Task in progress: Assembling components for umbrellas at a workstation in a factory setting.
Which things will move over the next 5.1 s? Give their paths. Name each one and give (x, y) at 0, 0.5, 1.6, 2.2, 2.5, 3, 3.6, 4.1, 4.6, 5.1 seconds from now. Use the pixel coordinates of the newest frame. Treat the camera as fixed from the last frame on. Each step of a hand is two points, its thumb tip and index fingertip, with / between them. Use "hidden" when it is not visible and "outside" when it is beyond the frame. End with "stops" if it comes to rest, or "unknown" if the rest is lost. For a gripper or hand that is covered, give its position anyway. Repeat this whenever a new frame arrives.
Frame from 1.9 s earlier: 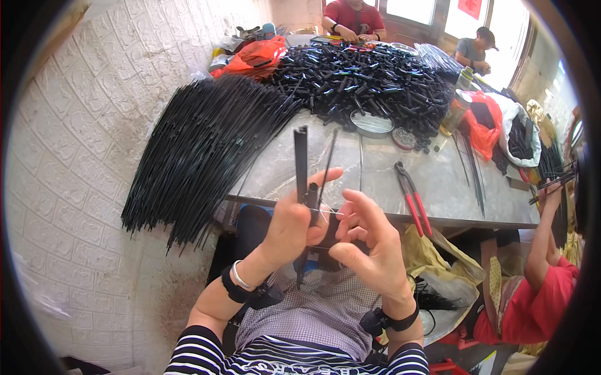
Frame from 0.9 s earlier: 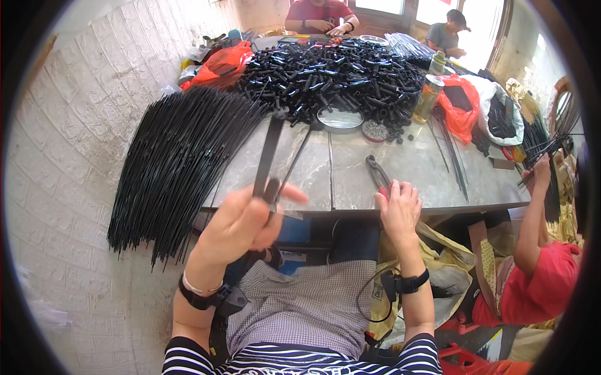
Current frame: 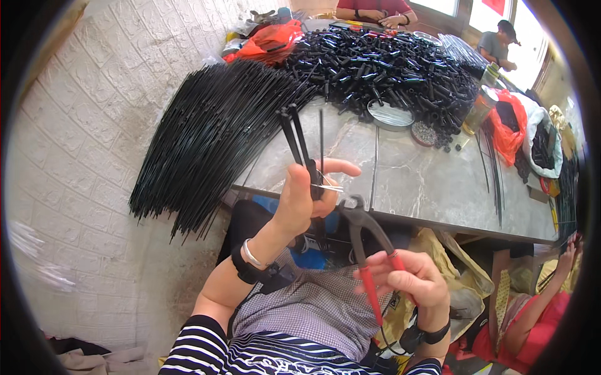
black umbrella rib assembly: (312, 183) (297, 194) (313, 200) (313, 199) (310, 200) (313, 200) stops
red-handled pincers: (376, 258) (346, 257) (361, 250) (358, 252) (355, 259) (358, 252) (361, 247) (363, 252) (366, 253) (354, 255)
left hand: (286, 170)/(353, 176) (268, 190)/(339, 188) (293, 195)/(350, 198) (298, 193)/(346, 199) (292, 190)/(343, 198) (300, 187)/(341, 210) (301, 184)/(339, 218) (314, 182)/(352, 212) (311, 187)/(347, 218) (303, 178)/(350, 207)
right hand: (392, 272)/(372, 256) (368, 270)/(345, 264) (366, 264)/(373, 240) (361, 267)/(364, 244) (356, 285)/(354, 282) (360, 266)/(363, 239) (362, 257)/(368, 243) (359, 263)/(364, 244) (361, 263)/(369, 252) (362, 271)/(355, 266)

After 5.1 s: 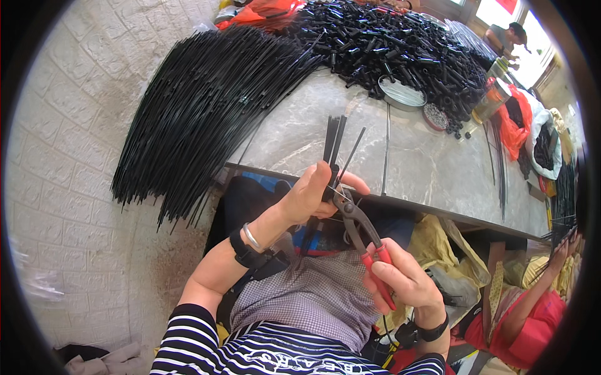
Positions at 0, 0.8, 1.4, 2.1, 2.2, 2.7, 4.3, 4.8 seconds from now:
black umbrella rib assembly: (327, 185) (324, 177) (317, 185) (383, 156) (366, 155) (355, 188) (344, 178) (343, 174)
red-handled pincers: (368, 247) (362, 231) (419, 176) (427, 198) stops
left hand: (316, 160)/(361, 192) (318, 152)/(353, 172) (290, 164)/(353, 208) (402, 196)/(405, 145) (391, 190)/(398, 142) (361, 195)/(341, 125) (338, 185)/(337, 175) (330, 181)/(327, 174)
right hand: (377, 266)/(368, 259) (363, 250)/(369, 236) (386, 221)/(401, 184) (347, 204)/(353, 201) (336, 221)/(343, 217) (331, 237)/(327, 229) (381, 90)/(377, 85) (381, 62)/(381, 54)

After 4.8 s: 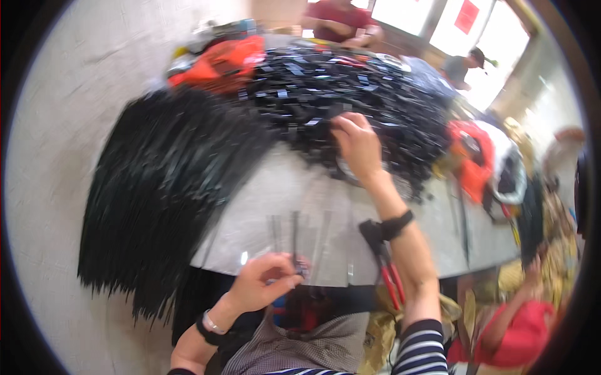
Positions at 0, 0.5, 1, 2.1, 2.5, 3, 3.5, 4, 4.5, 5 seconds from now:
black umbrella rib assembly: (299, 272) (303, 289) (315, 287) (302, 300) (307, 303) (305, 299) (313, 295) (321, 304) (319, 307) (317, 307)
black plastic umbrella top notch: (335, 122) (358, 259) (352, 261) (314, 282) (323, 283) (316, 270) (323, 258) (316, 274) (314, 279) (311, 275)
left hand: (287, 279)/(283, 275) (302, 285)/(296, 271) (315, 291)/(308, 242) (309, 295)/(306, 259) (311, 300)/(313, 278) (306, 296)/(306, 271) (297, 289)/(298, 261) (312, 300)/(317, 275) (306, 304)/(319, 280) (307, 300)/(315, 274)
right hand: (329, 134)/(329, 125) (370, 254)/(373, 232) (367, 256)/(369, 240) (332, 268)/(334, 252) (339, 282)/(342, 271) (344, 297)/(363, 240) (315, 296)/(323, 281) (318, 307)/(324, 297) stops

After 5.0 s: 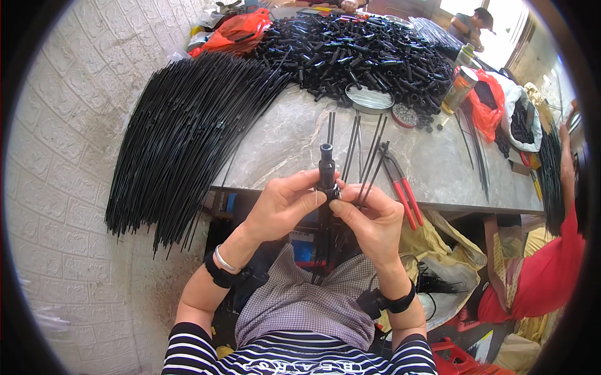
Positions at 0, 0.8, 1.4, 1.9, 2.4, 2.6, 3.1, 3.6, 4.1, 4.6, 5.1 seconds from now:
black umbrella rib assembly: (333, 206) (335, 206) (334, 203) (331, 204) (330, 202) (330, 201) (329, 202) (329, 203) (331, 209) (333, 212) (348, 210)
black plastic umbrella top notch: (327, 171) (328, 170) (323, 167) (315, 170) (314, 164) (313, 165) (317, 166) (314, 168) (311, 179) (336, 205) (341, 172)
left hand: (323, 196)/(331, 174) (326, 196)/(335, 173) (324, 191)/(331, 170) (314, 192)/(331, 176) (314, 186)/(328, 170) (312, 185)/(327, 170) (315, 190)/(325, 168) (313, 194)/(318, 169) (312, 204)/(322, 181) (329, 233)/(336, 200) (330, 193)/(314, 153)
right hand: (334, 208)/(339, 196) (337, 206)/(339, 197) (334, 202)/(336, 194) (327, 205)/(330, 196) (324, 199)/(327, 191) (323, 200)/(326, 192) (323, 199)/(331, 196) (318, 204)/(329, 192) (324, 209)/(330, 197) (339, 224)/(316, 190) (339, 208)/(340, 202)

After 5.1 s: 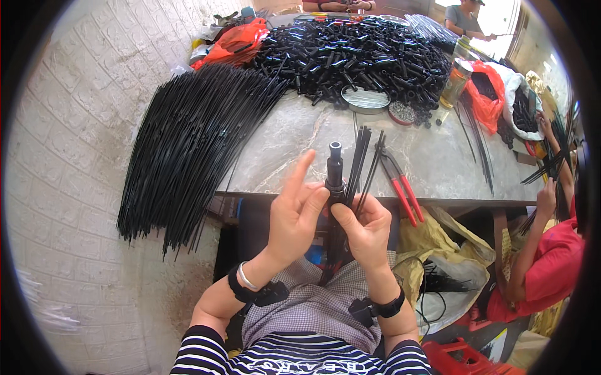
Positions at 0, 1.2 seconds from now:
black umbrella rib assembly: (344, 208) (323, 212)
left hand: (324, 193)/(308, 154) (320, 196)/(324, 173)
right hand: (335, 207)/(335, 201) (336, 198)/(337, 189)

